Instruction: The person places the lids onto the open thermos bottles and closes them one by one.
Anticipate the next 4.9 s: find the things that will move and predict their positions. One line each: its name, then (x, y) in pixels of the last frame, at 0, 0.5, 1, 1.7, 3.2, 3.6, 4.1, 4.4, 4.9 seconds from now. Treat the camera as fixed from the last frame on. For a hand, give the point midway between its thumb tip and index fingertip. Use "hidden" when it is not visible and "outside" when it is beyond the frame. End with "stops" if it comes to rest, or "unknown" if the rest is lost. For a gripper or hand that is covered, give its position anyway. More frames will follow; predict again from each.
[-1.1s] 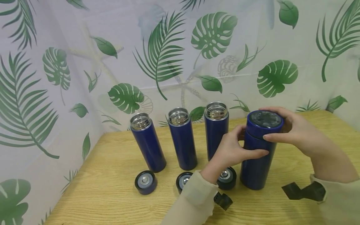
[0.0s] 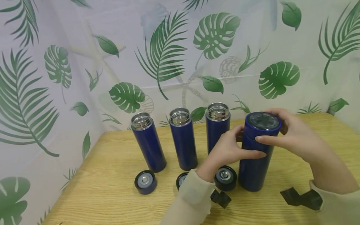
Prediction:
blue thermos bottle: (256, 160) (256, 163) (257, 163) (255, 161) (256, 160) (256, 152) (262, 144) (264, 142) (265, 142)
blue thermos lid with black top: (263, 126) (264, 129) (264, 129) (262, 127) (262, 125) (262, 118) (270, 111) (272, 108) (272, 108)
left hand: (258, 138) (258, 141) (259, 141) (258, 140) (254, 141) (243, 141) (243, 142) stops
right hand: (259, 124) (258, 126) (259, 126) (258, 125) (257, 123) (259, 116) (267, 109) (269, 107) (269, 107)

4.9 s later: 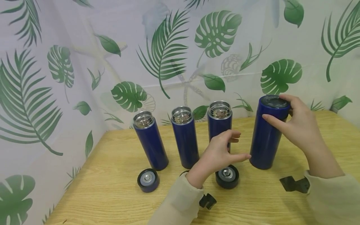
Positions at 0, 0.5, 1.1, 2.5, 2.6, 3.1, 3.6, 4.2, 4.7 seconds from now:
left hand: (246, 142) (243, 144) (227, 155) (220, 162) (220, 162) unknown
right hand: (271, 105) (273, 106) (248, 129) (245, 144) (243, 145) (239, 152) (233, 159) (230, 167) (229, 170)

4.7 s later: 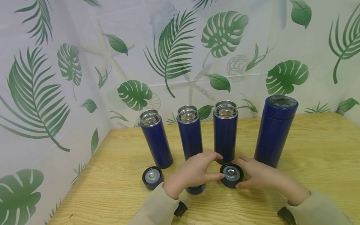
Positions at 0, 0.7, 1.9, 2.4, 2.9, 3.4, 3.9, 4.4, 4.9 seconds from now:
blue thermos lid with black top: (232, 176) (231, 175) (231, 175) (231, 175) (230, 175) (232, 177) (241, 163) (254, 157) (262, 145)
right hand: (233, 170) (234, 172) (230, 169) (229, 170) (228, 171) (231, 172) (239, 159) (249, 152) (254, 142)

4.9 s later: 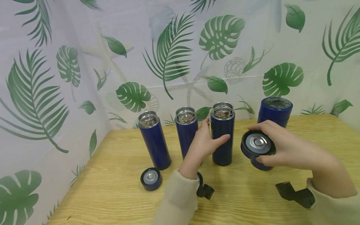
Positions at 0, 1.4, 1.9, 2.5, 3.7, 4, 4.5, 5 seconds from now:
blue thermos bottle: (223, 134) (228, 143) (229, 148) (231, 155) (232, 159) (231, 159) (233, 165) (232, 166)
blue thermos lid with black top: (258, 146) (261, 127) (261, 129) (263, 129) (247, 122) (245, 122) (239, 127) (235, 134)
left hand: (220, 124) (228, 135) (230, 140) (234, 146) (234, 144) (233, 142) (235, 144) (236, 144)
right hand: (251, 142) (257, 122) (258, 123) (256, 125) (245, 119) (243, 120) (236, 125) (230, 132)

